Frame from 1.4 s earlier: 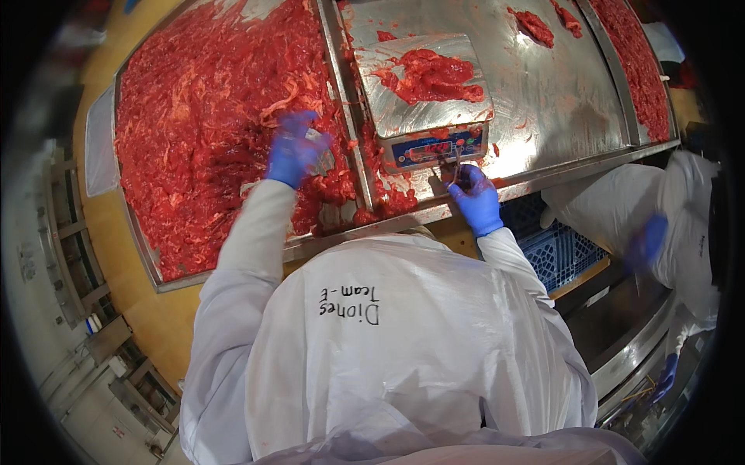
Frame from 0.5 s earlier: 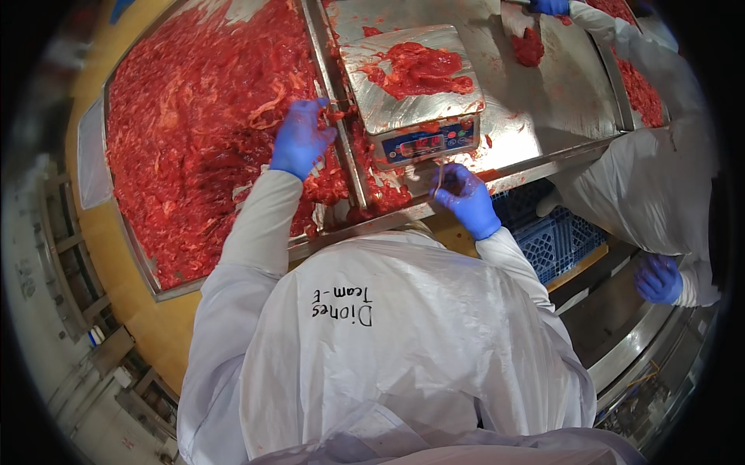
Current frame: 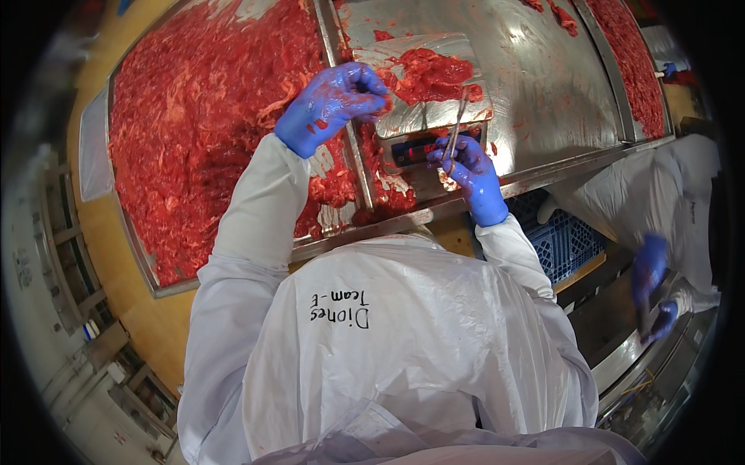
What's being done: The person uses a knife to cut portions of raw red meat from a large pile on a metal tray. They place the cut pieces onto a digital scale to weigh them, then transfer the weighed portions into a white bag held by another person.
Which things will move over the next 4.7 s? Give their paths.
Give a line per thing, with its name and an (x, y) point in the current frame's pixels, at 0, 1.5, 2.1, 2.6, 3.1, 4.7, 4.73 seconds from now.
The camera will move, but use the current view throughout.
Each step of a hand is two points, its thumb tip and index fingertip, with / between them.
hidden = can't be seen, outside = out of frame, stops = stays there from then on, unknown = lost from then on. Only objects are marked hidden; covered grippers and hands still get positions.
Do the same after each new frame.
metal scissors: (454, 134) (494, 32) (501, 85) (517, 127) (494, 117) (430, 183) (429, 181)
raw red meat portion: hidden hidden (341, 112) (519, 74) stops
raw red meat portion: hidden hidden hidden hidden hidden (394, 78) (411, 75)
left hand: (383, 103)/(379, 94) (213, 196)/(191, 197) (337, 118)/(333, 115) (318, 119)/(320, 110) (356, 92)/(363, 78) (399, 100)/(403, 94) (413, 99)/(418, 90)
right hand: (441, 164)/(442, 143) (485, 35)/(492, 25) (485, 103)/(487, 90) (503, 145)/(503, 133) (479, 138)/(480, 123) (433, 198)/(436, 180) (432, 197)/(435, 180)

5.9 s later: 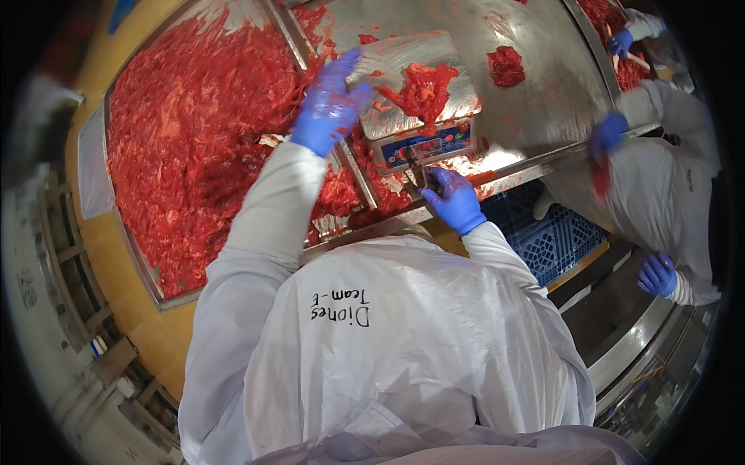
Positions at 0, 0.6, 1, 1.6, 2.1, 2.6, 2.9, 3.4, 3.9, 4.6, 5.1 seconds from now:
metal scissors: (421, 172) (425, 170) (423, 174) (457, 182) (465, 68) (414, 128) (354, 94) (435, 161) (435, 170) stops
raw red meat portion: (423, 92) (423, 92) (423, 92) (423, 92) (416, 85) (499, 87) stops
raw red meat portion: hidden hidden hidden hidden hidden hidden hidden (323, 214) (379, 101) (418, 85) (418, 85)
left hand: (373, 94)/(367, 69) (345, 159)/(343, 158) (357, 235)/(354, 229) (302, 121)/(302, 115) (370, 95)/(376, 80) (316, 124)/(317, 114) (310, 136)/(307, 125) (312, 188)/(296, 174) (391, 95)/(390, 72) (351, 237)/(353, 225) (353, 118)/(341, 94)
right hand: (427, 192)/(432, 174) (427, 192)/(431, 172) (425, 191)/(430, 173) (455, 194)/(455, 180) (444, 95)/(441, 86) (411, 155)/(402, 148) (365, 116)/(363, 85) (430, 177)/(435, 148) (437, 189)/(443, 164) stops

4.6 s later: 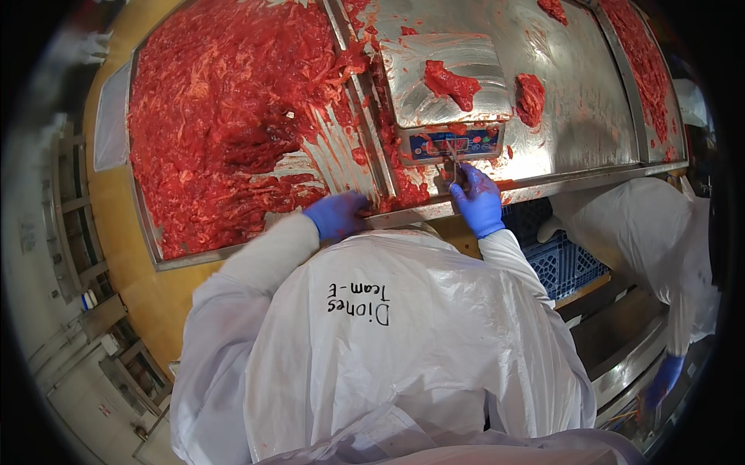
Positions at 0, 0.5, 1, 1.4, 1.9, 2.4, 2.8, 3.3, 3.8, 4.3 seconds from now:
metal scissors: (455, 166) (458, 167) (470, 166) (466, 168) (394, 197) (538, 122) (479, 140) (430, 68) (524, 126) (505, 157)
raw red meat portion: (451, 85) (451, 85) (451, 85) (451, 85) (451, 85) (451, 85) (451, 85) (475, 70) (549, 79) (549, 79)
raw red meat portion: hidden hidden hidden hidden hidden hidden hidden hidden (263, 137) (352, 112)
left hand: (362, 223)/(366, 211) (383, 104)/(375, 80) (419, 168)/(431, 158) (366, 164)/(359, 152) (356, 216)/(356, 217) (362, 88)/(363, 80) (396, 90)/(398, 55) (357, 103)/(354, 82) (264, 129)/(249, 126) (354, 120)/(351, 110)
right hand: (453, 187)/(463, 165) (456, 188)/(465, 166) (460, 185)/(467, 167) (456, 191)/(462, 172) (416, 212)/(409, 198) (511, 138)/(517, 121) (478, 152)/(476, 141) (430, 93)/(434, 66) (512, 132)/(512, 122) (489, 165)/(499, 150)

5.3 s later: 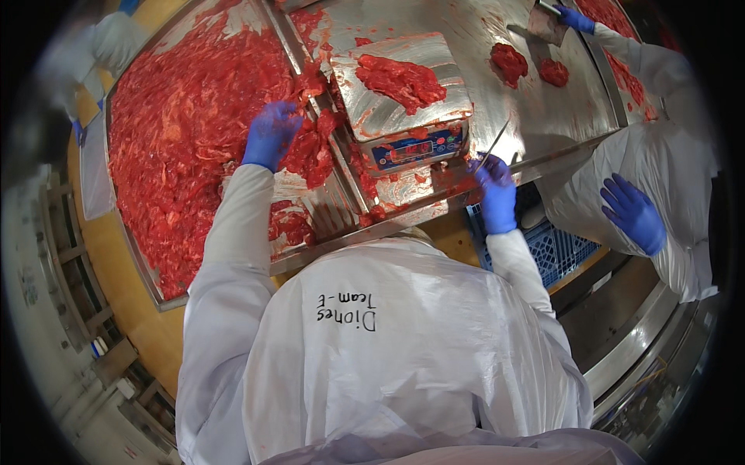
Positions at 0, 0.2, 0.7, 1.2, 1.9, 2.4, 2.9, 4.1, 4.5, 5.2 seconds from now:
metal scissors: (489, 151) (433, 122) (380, 195) (401, 157) (420, 119) (372, 169) (462, 137) (429, 178) (456, 176) (494, 157)
raw red meat portion: hidden hidden hidden hidden hidden hidden hidden (364, 96) (400, 80) (400, 80)
left hand: (302, 110)/(296, 101) (360, 86)/(359, 73) (327, 175)/(324, 163) (331, 166)/(325, 147) (335, 102)/(335, 74) (308, 152)/(299, 132) (299, 130)/(292, 113) (348, 105)/(358, 87) (325, 164)/(325, 152) (302, 119)/(302, 108)
right hand: (470, 167)/(474, 153) (434, 135)/(429, 119) (385, 208)/(389, 211) (405, 182)/(402, 173) (411, 151)/(410, 138) (376, 191)/(371, 180) (443, 165)/(442, 151) (424, 199)/(430, 177) (443, 196)/(449, 177) (473, 174)/(477, 160)

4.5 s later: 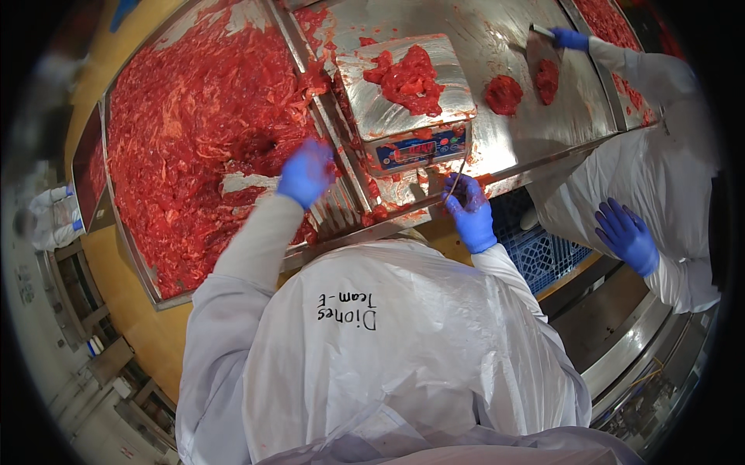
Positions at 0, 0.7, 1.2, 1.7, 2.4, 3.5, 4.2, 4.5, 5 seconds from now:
metal scissors: (458, 178) (496, 159) (423, 152) (420, 139) (450, 178) (420, 120) (428, 176) (411, 152) (397, 136)
left hand: (328, 164)/(328, 152) (307, 118)/(307, 108) (378, 131)/(378, 120) (382, 128)/(385, 119) (285, 135)/(275, 119) (288, 146)/(269, 127) (405, 94)/(410, 64) (372, 112)/(371, 102) (372, 133)/(370, 127)
right hand: (445, 197)/(451, 179) (475, 176)/(478, 162) (431, 175)/(420, 171) (427, 166)/(415, 161) (450, 195)/(446, 187) (412, 136)/(425, 98) (431, 194)/(437, 171) (417, 165)/(414, 152) (406, 152)/(396, 151)

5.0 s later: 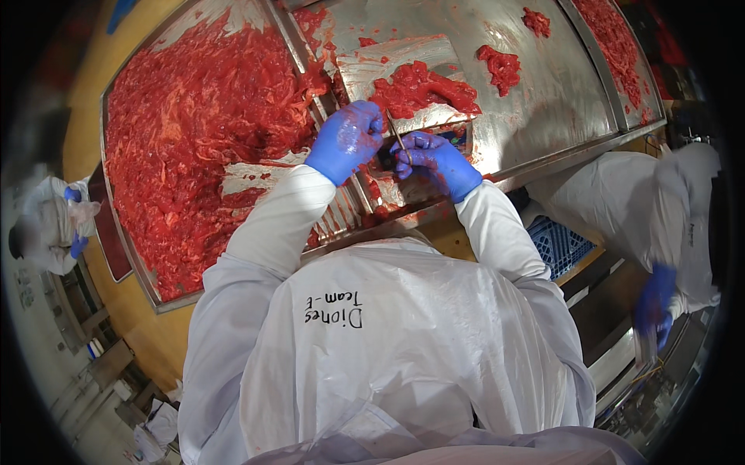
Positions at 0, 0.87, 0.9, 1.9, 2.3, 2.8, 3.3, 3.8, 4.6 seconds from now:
metal scissors: (397, 137) (434, 186) (441, 188) (345, 146) (400, 142) (422, 182) (432, 186) (410, 124) (400, 149)
raw red meat portion: hidden hidden hidden hidden hidden (313, 96) (405, 80) stops
left hand: (372, 135)/(370, 129) (339, 192)/(339, 186) (340, 182)/(339, 178) (317, 109)/(305, 80) (287, 132)/(271, 119) (313, 124)/(315, 117) (340, 72)/(337, 48) (348, 126)/(342, 120) (339, 164)/(340, 164)
right hand: (406, 154)/(396, 152) (439, 212)/(430, 199) (444, 211)/(435, 198) (356, 167)/(353, 111) (393, 158)/(404, 106) (418, 202)/(430, 174) (429, 199)/(433, 179) (405, 157)/(403, 154) (405, 162)/(396, 165)

